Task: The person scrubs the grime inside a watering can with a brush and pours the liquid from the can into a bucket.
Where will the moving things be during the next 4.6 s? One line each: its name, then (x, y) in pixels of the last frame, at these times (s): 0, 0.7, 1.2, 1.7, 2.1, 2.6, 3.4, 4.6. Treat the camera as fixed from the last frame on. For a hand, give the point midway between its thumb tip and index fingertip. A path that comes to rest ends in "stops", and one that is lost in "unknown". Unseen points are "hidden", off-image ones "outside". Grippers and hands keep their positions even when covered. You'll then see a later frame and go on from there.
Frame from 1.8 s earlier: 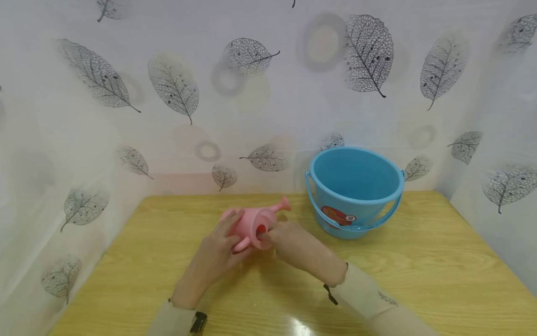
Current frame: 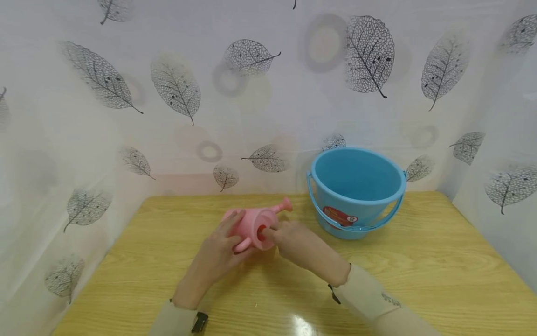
gray cleaning brush: (263, 233) (266, 236) (277, 232) (277, 230) (272, 230) (270, 230) (278, 229) (271, 233)

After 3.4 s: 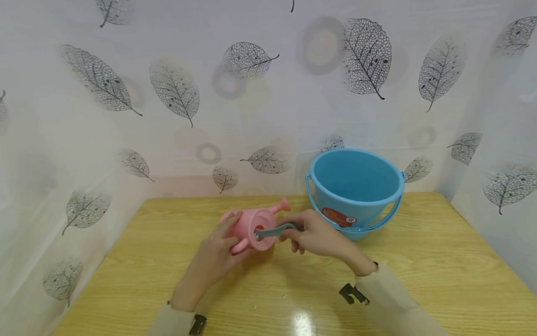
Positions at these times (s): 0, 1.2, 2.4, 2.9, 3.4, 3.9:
gray cleaning brush: (277, 231) (270, 234) (266, 236) (263, 237) (261, 232) (259, 235)
right hand: (278, 234) (263, 239) (275, 236) (273, 239) (267, 245) (267, 246)

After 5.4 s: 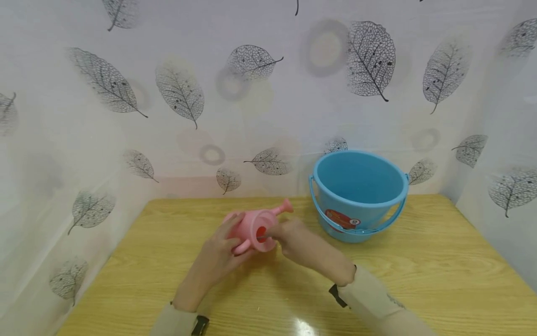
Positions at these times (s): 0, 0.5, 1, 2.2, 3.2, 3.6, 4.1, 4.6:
gray cleaning brush: (264, 237) (264, 234) (266, 235) (262, 235) (276, 229) (275, 232) (267, 237) (262, 234)
right hand: (270, 238) (270, 246) (279, 240) (273, 243) (278, 231) (275, 234) (269, 240) (271, 243)

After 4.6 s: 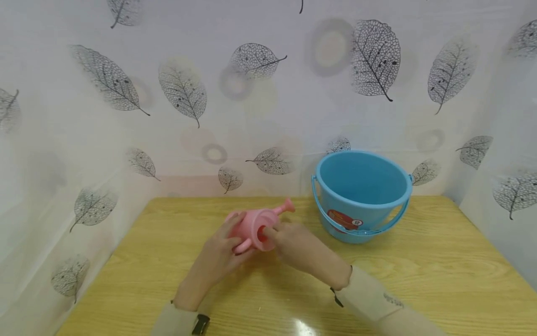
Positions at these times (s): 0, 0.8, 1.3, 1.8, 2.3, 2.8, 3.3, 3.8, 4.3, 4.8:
gray cleaning brush: (264, 233) (276, 232) (279, 232) (275, 232) (271, 234) (265, 233) (274, 231) (279, 230) (278, 232) (274, 234)
right hand: (272, 243) (271, 235) (280, 234) (271, 236) (266, 237) (270, 245) (269, 234) (282, 231) (281, 234) (269, 237)

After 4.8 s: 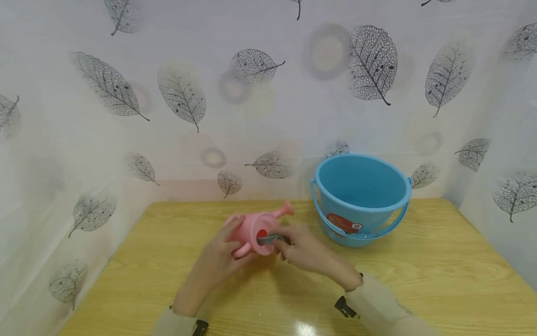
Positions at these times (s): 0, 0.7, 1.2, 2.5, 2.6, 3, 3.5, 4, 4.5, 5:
right hand: (268, 241) (269, 240) (279, 238) (265, 241) (264, 242) (267, 239) (278, 236) (274, 241) stops

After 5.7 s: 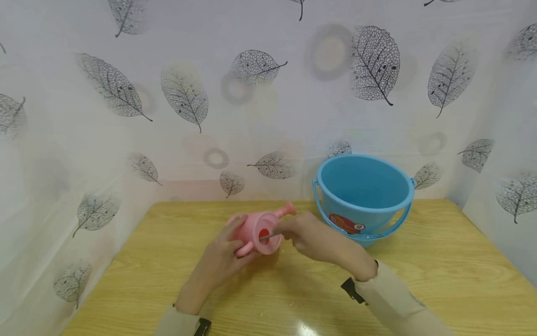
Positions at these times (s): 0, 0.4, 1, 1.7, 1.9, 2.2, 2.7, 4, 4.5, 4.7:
right hand: (281, 234) (281, 237) (275, 243) (278, 244) (278, 242) (278, 242) (274, 243) (279, 238) (272, 241) (272, 242)

